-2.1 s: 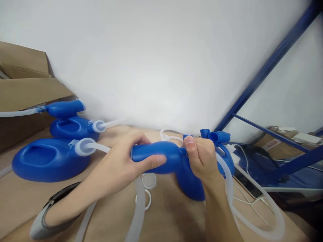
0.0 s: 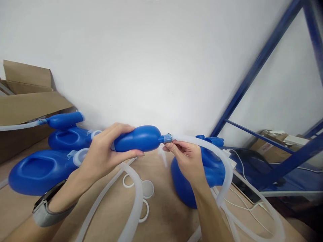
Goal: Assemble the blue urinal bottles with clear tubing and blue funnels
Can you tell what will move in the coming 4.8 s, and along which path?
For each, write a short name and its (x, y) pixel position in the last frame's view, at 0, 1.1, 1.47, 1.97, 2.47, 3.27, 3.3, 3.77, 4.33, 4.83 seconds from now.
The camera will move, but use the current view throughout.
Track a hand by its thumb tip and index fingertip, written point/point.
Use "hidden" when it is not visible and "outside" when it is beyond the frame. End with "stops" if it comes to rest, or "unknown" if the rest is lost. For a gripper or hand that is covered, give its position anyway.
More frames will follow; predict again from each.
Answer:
blue funnel with handle: (138, 139) (141, 138) (141, 137) (152, 137) (152, 138) (150, 165) (150, 165) (159, 151) (51, 85) (106, 111)
clear corrugated tube: (229, 173) (229, 179) (230, 179) (233, 182) (211, 169) (213, 199) (213, 198) (214, 188) (175, 201) (203, 191)
left hand: (143, 152)/(134, 132) (144, 150)/(138, 129) (144, 148)/(136, 129) (145, 149)/(138, 122) (146, 150)/(142, 130) (130, 179)/(140, 140) (134, 185)/(140, 142) (153, 168)/(154, 139) (31, 103)/(0, 69) (85, 123)/(81, 96)
right hand: (165, 143)/(163, 148) (174, 133)/(177, 133) (173, 132)/(174, 130) (173, 130)/(173, 132) (176, 129)/(174, 128) (160, 152)/(160, 149) (160, 152)/(161, 150) (167, 135)/(164, 133) (158, 155)/(159, 141) (196, 163)/(191, 140)

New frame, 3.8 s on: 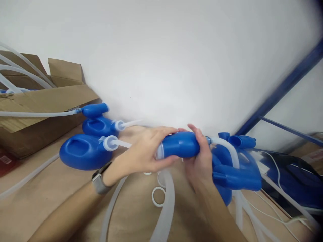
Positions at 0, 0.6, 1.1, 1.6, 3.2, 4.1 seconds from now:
blue funnel with handle: (180, 145) (83, 75) (132, 102) (30, 117) (76, 126) (76, 126)
clear corrugated tube: (238, 192) (193, 195) (226, 192) (139, 187) (159, 207) hidden
left hand: (179, 161)/(182, 132) (79, 91)/(57, 60) (122, 111)/(117, 85) (9, 105)/(13, 109) unknown
right hand: (195, 129)/(188, 127) (186, 149)/(185, 135) (225, 163)/(218, 137) (199, 168)/(189, 144) unknown

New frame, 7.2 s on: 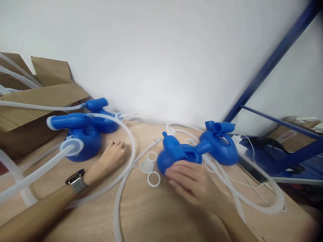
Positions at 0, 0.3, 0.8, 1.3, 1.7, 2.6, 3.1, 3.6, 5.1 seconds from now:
blue funnel with handle: (174, 148) (175, 151) (173, 150) (171, 143) (172, 143) (172, 143) (171, 145) (170, 146) (184, 141)
blue urinal bottle: (180, 159) (174, 164) (175, 163) (172, 155) (172, 153) stops
white plastic ring: (152, 156) (152, 156) (152, 156) (151, 158) (154, 154) (163, 139) (159, 140) (156, 141) (172, 135)
left hand: (122, 151)/(122, 154) (148, 157)/(150, 153) (154, 159)/(152, 158) (153, 165)/(151, 163) (153, 155)/(154, 153) (160, 147)/(166, 134) (160, 153)/(164, 131) (159, 151)/(161, 134) (152, 192)/(159, 178)
right hand: (172, 181)/(163, 176) (171, 167)/(178, 141) (166, 168)/(169, 140) (170, 148)/(165, 134) (164, 154)/(168, 131) (162, 147)/(171, 132) (160, 149)/(169, 134) (161, 148)/(169, 135) (178, 144)/(179, 130)

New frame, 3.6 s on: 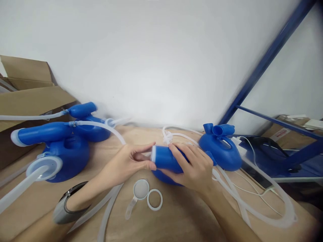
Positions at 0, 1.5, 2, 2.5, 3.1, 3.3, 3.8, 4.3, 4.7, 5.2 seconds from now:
blue funnel with handle: (170, 158) (185, 149) (168, 156) (161, 172) (153, 190) stops
blue urinal bottle: (173, 173) (173, 173) (173, 173) (173, 173) (173, 173) (181, 169) (170, 164) (164, 162) stops
white plastic ring: (153, 155) (172, 143) (153, 150) (145, 167) (136, 187) stops
white plastic ring: (154, 200) (155, 201) (155, 217) (155, 177) (185, 145) (225, 151) (203, 155) (194, 155) stops
left hand: (158, 167)/(159, 143) (151, 214)/(159, 194) (151, 231)/(153, 221) (152, 190)/(161, 167) (159, 160)/(157, 142) (167, 169)/(164, 145) (156, 165)/(157, 143) (150, 164)/(153, 142) stops
right hand: (160, 161)/(169, 146) (179, 155)/(179, 137) (161, 162)/(164, 141) unknown

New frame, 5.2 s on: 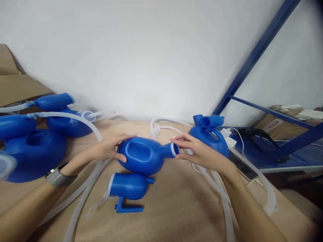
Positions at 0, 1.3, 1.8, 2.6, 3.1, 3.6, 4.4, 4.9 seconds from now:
blue funnel with handle: (129, 186) (129, 186) (129, 186) (129, 186) (129, 186) (135, 191) (117, 162) (132, 158)
blue urinal bottle: (141, 156) (143, 159) (143, 158) (136, 160) (135, 155) (131, 177) stops
white plastic ring: (111, 184) (111, 184) (111, 184) (111, 184) (111, 184) (119, 178) (147, 158) (163, 156)
white plastic ring: (174, 150) (179, 156) (180, 152) (180, 147) (180, 147) hidden hidden hidden
translucent cap with strap: (109, 192) (109, 192) (109, 192) (100, 207) (130, 170) (180, 159) (164, 154) (169, 155)
left hand: (128, 159)/(136, 135) (132, 163)/(141, 137) (135, 163)/(141, 137) (136, 162)/(140, 135) (135, 159)/(140, 135) (132, 205)/(146, 183) (118, 184)/(109, 145) (113, 163)/(126, 141)
right hand: (175, 156)/(166, 143) (175, 137)/(157, 137) (174, 129)/(163, 139) (101, 202)/(104, 202) (130, 155)/(136, 157) (167, 134)/(162, 134) (150, 129)/(145, 119) (162, 125)/(149, 115)

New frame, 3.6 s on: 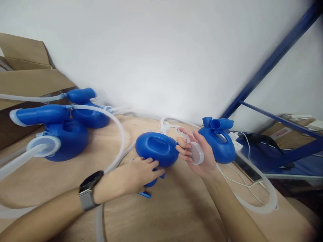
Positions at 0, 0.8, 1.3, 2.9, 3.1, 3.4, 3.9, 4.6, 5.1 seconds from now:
blue funnel with handle: (150, 179) (156, 148) (162, 147) (151, 152) (151, 151) (151, 149) (151, 149) (150, 149) (148, 141)
white plastic ring: (140, 165) (176, 147) (185, 148) hidden hidden hidden hidden hidden hidden
translucent cap with strap: (195, 153) (182, 147) (187, 148) hidden (168, 136) (169, 134) (169, 135) (167, 136) (161, 137)
left hand: (148, 190)/(160, 173) (155, 165)/(157, 134) (146, 150)/(161, 133) (155, 139)/(148, 155) (156, 140)/(147, 153) (155, 137)/(147, 153) (156, 141)/(154, 148) (158, 145)/(163, 142) (155, 143)/(153, 137)
right hand: (188, 131)/(180, 131) (175, 126)/(167, 117) (188, 123)/(172, 114) (168, 147)/(157, 130) (167, 140)/(162, 137) (170, 138)/(167, 144) (163, 140)/(164, 135) (167, 140)/(163, 133) (164, 139)/(157, 136)

